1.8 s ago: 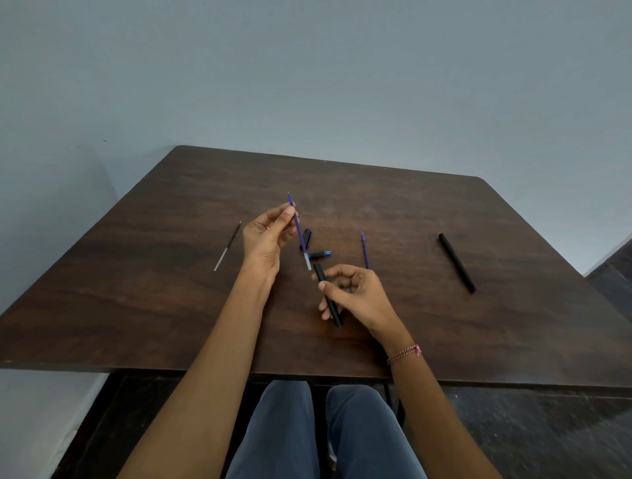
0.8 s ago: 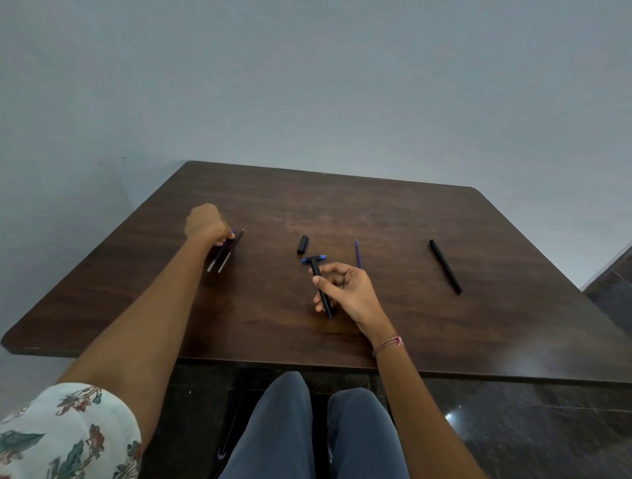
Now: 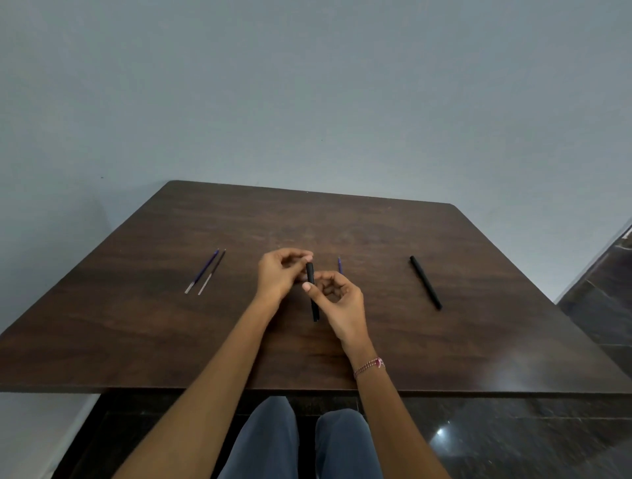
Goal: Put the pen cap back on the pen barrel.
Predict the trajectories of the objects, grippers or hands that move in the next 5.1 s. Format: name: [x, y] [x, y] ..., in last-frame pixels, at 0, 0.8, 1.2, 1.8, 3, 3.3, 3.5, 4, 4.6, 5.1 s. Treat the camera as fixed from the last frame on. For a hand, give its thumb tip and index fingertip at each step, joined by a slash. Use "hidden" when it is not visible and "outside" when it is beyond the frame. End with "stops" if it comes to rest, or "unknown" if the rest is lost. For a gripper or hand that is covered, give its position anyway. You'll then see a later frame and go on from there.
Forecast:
black pen barrel: [313, 290] [322, 268] [317, 259] [318, 257] [331, 273] [333, 278] [335, 283] [334, 283] [330, 279] [330, 278]
blue ink refill: [340, 267] [340, 267] [340, 267] [338, 277] [368, 255] [381, 250] [385, 251] [369, 251] [345, 251] [348, 247]
left hand: [307, 260]/[310, 254] [319, 269]/[317, 256] [321, 269]/[316, 254] [322, 265]/[315, 252] [332, 282]/[331, 271] [334, 288]/[334, 277] [334, 292]/[335, 281] [334, 293]/[335, 281] [332, 287]/[330, 275] [333, 286]/[331, 274]
right hand: [303, 285]/[309, 276] [320, 261]/[326, 259] [322, 250]/[329, 254] [333, 270]/[350, 269] [374, 253]/[371, 257] [387, 250]/[384, 253] [391, 250]/[388, 252] [373, 249]/[373, 252] [346, 256]/[344, 258] [346, 254]/[346, 254]

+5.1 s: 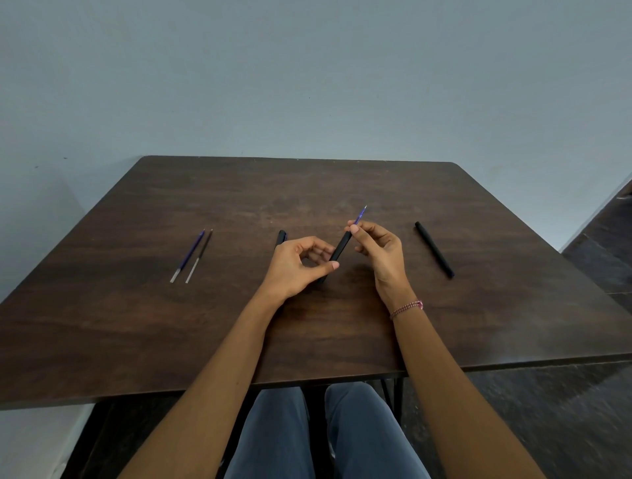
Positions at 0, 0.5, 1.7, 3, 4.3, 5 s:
black pen barrel: [335, 257] [335, 257] [277, 224] [302, 235] [321, 260] [321, 260]
blue ink refill: [357, 221] [360, 220] [274, 186] [311, 199] [348, 238] [348, 239]
black and blue pen tip section: hidden hidden [295, 256] [321, 238] [378, 220] [368, 224]
left hand: [338, 265]/[335, 252] [339, 266]/[336, 252] [283, 228]/[273, 219] [305, 241]/[299, 232] [322, 270]/[321, 258] [321, 271]/[321, 259]
right hand: [350, 228]/[350, 228] [353, 226]/[353, 229] [322, 260]/[306, 247] [327, 241]/[326, 238] [383, 219]/[381, 211] [374, 219]/[371, 211]

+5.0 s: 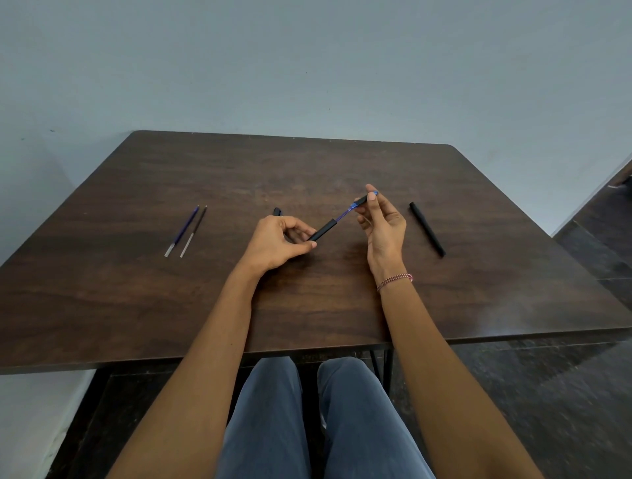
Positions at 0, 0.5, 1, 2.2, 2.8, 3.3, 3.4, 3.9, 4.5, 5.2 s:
black and blue pen tip section: [362, 201] [354, 205] [351, 210] [349, 208] [344, 204] stops
right hand: [368, 196]/[366, 188] [355, 195]/[355, 201] [347, 198]/[357, 209] [346, 196]/[352, 206] [348, 204]/[342, 186] [339, 203]/[344, 192] [342, 200]/[342, 189] [344, 201]/[345, 191] [348, 203]/[340, 189] [347, 201]/[340, 188]

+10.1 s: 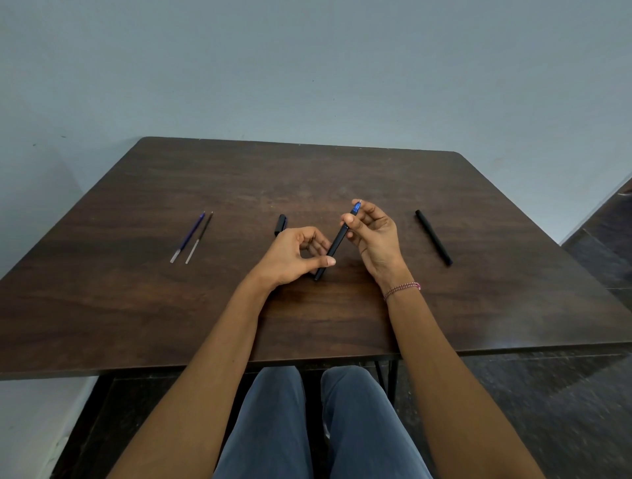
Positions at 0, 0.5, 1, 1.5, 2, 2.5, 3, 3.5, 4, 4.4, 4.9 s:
black pen barrel: [330, 253] [321, 234] [270, 207] [270, 206] [272, 208] [321, 239] [329, 251] [327, 246] [321, 240] [320, 249] [321, 242]
black and blue pen tip section: [352, 215] [333, 193] [250, 166] [250, 168] [255, 169] [337, 203] [350, 218] hidden hidden hidden hidden
black pen cap with blue clip: [280, 223] [280, 223] [280, 223] [280, 223] [291, 224] [351, 204] [370, 195] [352, 198] [337, 195] [338, 203] [344, 203]
left hand: [335, 263]/[329, 250] [324, 243]/[318, 232] [276, 208]/[266, 206] [278, 209]/[266, 206] [279, 210]/[267, 209] [326, 245]/[320, 236] [334, 259]/[329, 248] [331, 253]/[326, 243] [326, 244]/[322, 236] [324, 253]/[320, 244] [324, 250]/[322, 230]
right hand: [344, 219]/[352, 203] [354, 207]/[346, 197] [327, 215]/[321, 211] [281, 229]/[277, 214] [288, 225]/[293, 225] [354, 202]/[360, 196] [369, 197]/[378, 188] [351, 199]/[358, 188] [318, 231]/[339, 189] [320, 232]/[341, 196] [328, 221]/[348, 200]

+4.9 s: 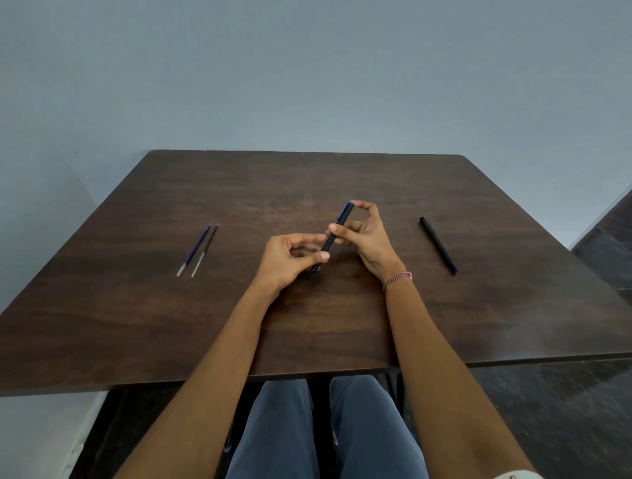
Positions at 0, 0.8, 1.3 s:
black pen barrel: [325, 250] [368, 243] [424, 248]
black pen cap with blue clip: [345, 213] [369, 215] [415, 216]
left hand: [327, 258]/[325, 238] [378, 270]/[366, 239] [445, 263]/[422, 239]
right hand: [332, 228]/[351, 206] [366, 199]/[363, 203] [412, 189]/[407, 212]

